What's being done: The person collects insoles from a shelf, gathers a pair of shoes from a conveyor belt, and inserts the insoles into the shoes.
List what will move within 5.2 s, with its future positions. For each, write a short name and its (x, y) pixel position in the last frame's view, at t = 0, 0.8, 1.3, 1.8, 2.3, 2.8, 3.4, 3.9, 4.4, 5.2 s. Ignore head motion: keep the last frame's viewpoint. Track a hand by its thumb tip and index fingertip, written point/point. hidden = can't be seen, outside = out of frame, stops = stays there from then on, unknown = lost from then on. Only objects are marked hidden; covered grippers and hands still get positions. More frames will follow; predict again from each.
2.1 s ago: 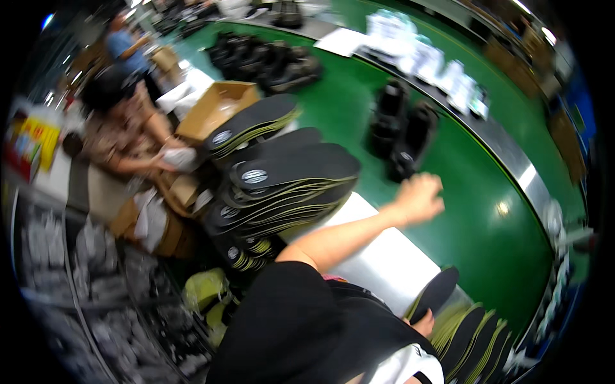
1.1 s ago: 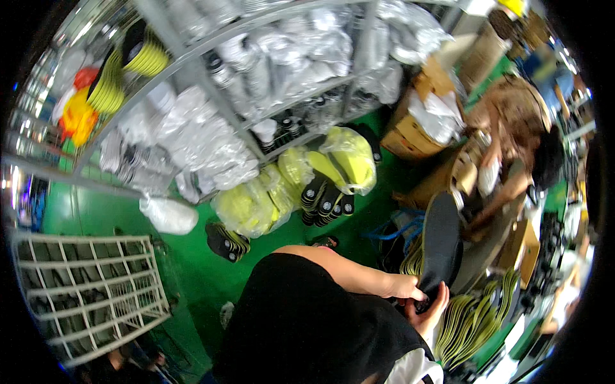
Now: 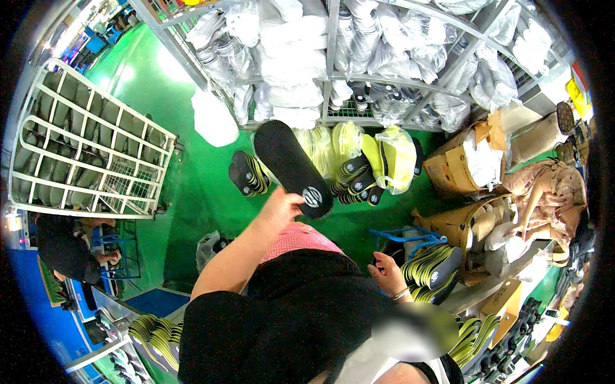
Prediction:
black insole with white logo: (291, 168) (207, 58) (281, 131) (281, 151) (274, 99) (233, 34) (228, 27) stops
empty clear plastic bag: (242, 24) (242, 24) (242, 24) (247, 28) (230, 35) (177, 109) (220, 74) (321, 79) (388, 137) (392, 152)
left hand: (302, 201)/(302, 176) (209, 78)/(209, 68) (269, 164)/(279, 157) (255, 28)/(244, 27) (215, 39)/(222, 38) (164, 117)/(175, 120) (207, 84)/(208, 81) (220, 47)/(224, 44) (300, 21)/(316, 30) (279, 142)/(290, 132)
right hand: (369, 269)/(376, 253) (345, 259)/(349, 259) (285, 160)/(295, 150) (308, 190)/(309, 175) (295, 138)/(297, 126) (234, 31)/(242, 32) (257, 76)/(262, 74) (446, 160)/(441, 159) (479, 244)/(468, 239) (364, 229)/(372, 215)

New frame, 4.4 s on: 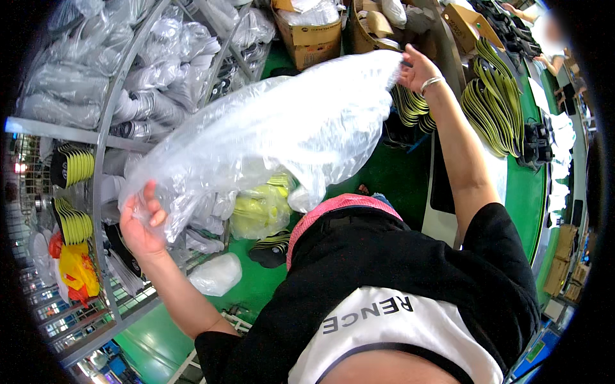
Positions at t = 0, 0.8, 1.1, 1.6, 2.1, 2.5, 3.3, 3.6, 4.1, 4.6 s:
empty clear plastic bag: (274, 134) (285, 117) (311, 192) (288, 164) (320, 170) (305, 166) (329, 162) (303, 150) (212, 268) (196, 276)
left hand: (128, 198)/(141, 182) (251, 229)/(242, 214) (288, 206)/(255, 176) (269, 170)/(278, 160) (260, 146)/(249, 139) (230, 148)/(220, 146) (324, 151)/(332, 147) (304, 172)/(296, 177) (214, 270)/(216, 255) (196, 295)/(205, 307)
right hand: (405, 46)/(396, 55) (358, 161)/(344, 148) (332, 171)/(325, 163) (318, 211)/(291, 172) (308, 149)/(327, 140) (345, 162)/(341, 164) (365, 193)/(329, 137) (319, 148)/(301, 123) (236, 258)/(206, 255) (207, 265)/(187, 269)

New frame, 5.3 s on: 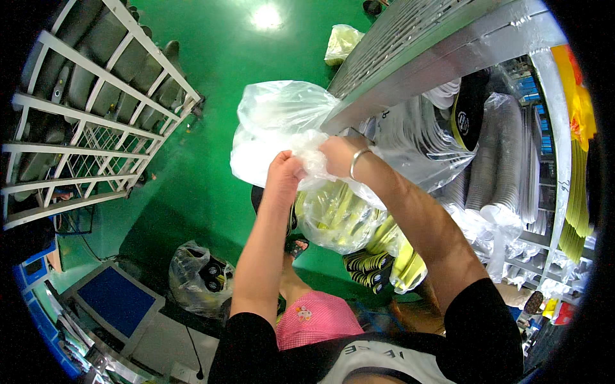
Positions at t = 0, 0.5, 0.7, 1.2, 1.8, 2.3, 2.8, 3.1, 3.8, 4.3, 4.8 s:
stack of black and yellow insoles: (429, 257) (429, 257) (429, 257) (429, 257) (429, 257) (429, 257) (429, 257) (429, 257) (401, 240) (408, 246) (411, 248)
stuffed white plastic bag: (277, 132) (290, 140) (309, 158) stops
left hand: (297, 160)/(298, 152) (306, 186)/(299, 180) (276, 164)/(279, 171) (269, 252)/(269, 253) (385, 318)/(381, 309) (387, 278)/(381, 269) (434, 260)/(427, 255) (441, 253)/(436, 248) (417, 232)/(410, 224) (423, 243)/(415, 232) (425, 244)/(417, 242)
right hand: (333, 163)/(325, 157) (291, 158)/(294, 156) (312, 158)/(314, 156) (361, 334)/(358, 332) (359, 348)/(354, 345) (371, 341)/(366, 340) (405, 307)/(399, 309) (413, 283)/(407, 286) (413, 264)/(410, 262) (417, 267)/(413, 263) (418, 271)/(415, 267)

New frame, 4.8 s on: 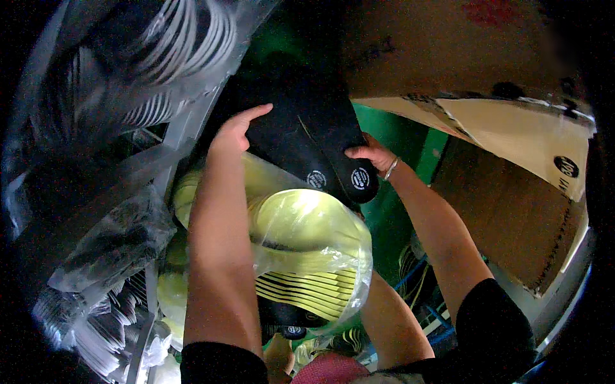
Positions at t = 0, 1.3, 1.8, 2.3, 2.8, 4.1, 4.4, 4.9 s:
right hand: (345, 156)/(339, 136) outside unknown

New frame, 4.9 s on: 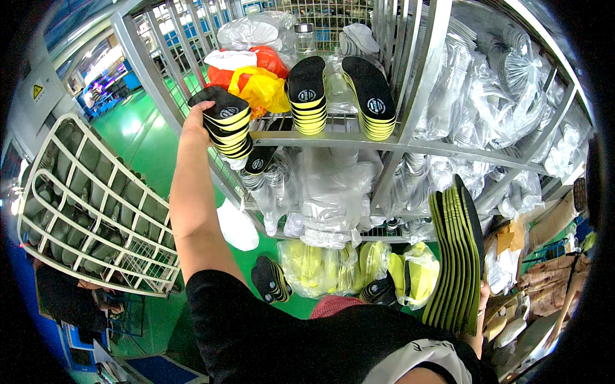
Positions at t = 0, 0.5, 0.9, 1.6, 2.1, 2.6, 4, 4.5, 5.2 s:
stack of black and yellow insoles: (223, 120) (229, 127) (243, 100) (256, 112) stops
stack of black and yellow insoles: (455, 257) (455, 266) (457, 270) (395, 202) (224, 122) (240, 81) (234, 87) (229, 120) (240, 94)
white cloth: (231, 60) (231, 60) (231, 60) (231, 60) (231, 60) (231, 60) (231, 60) (231, 61) (257, 17)
left hand: (214, 103)/(221, 105) (214, 107)/(222, 111) (229, 87)/(227, 102) (313, 180)/(302, 149) (193, 107)/(217, 92) (208, 69)/(228, 69) (193, 90)/(186, 93) (226, 116)/(200, 109) (242, 109)/(215, 86)
right hand: (480, 278)/(466, 267) (482, 296)/(470, 284) (480, 306)/(468, 294) (440, 251)/(416, 220) (363, 215)/(350, 180) (444, 305)/(443, 310) (287, 46)/(292, 40) (250, 66)/(249, 57) (262, 8)/(262, 15)

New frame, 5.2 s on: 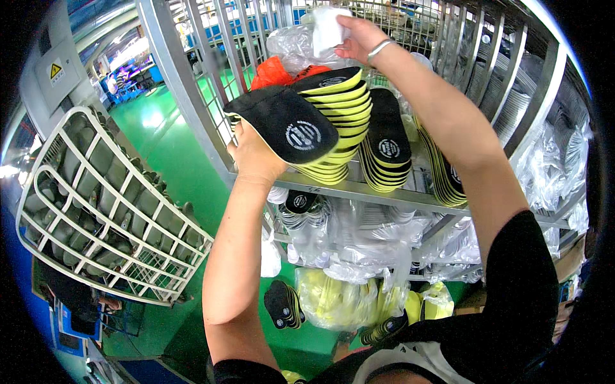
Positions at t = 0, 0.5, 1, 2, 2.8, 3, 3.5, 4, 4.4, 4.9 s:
stack of black and yellow insoles: (293, 123) (303, 133) (299, 108) (328, 118) (317, 115) stops
white cloth: (329, 29) (269, 98) (306, 64) hidden hidden hidden hidden outside outside (482, 347)
left hand: (297, 144)/(263, 108) (297, 122)/(282, 94) (291, 124)/(249, 83) (458, 195)/(422, 125) unknown
right hand: (332, 18)/(328, 26) (275, 71)/(260, 73) (294, 48)/(287, 55) unknown

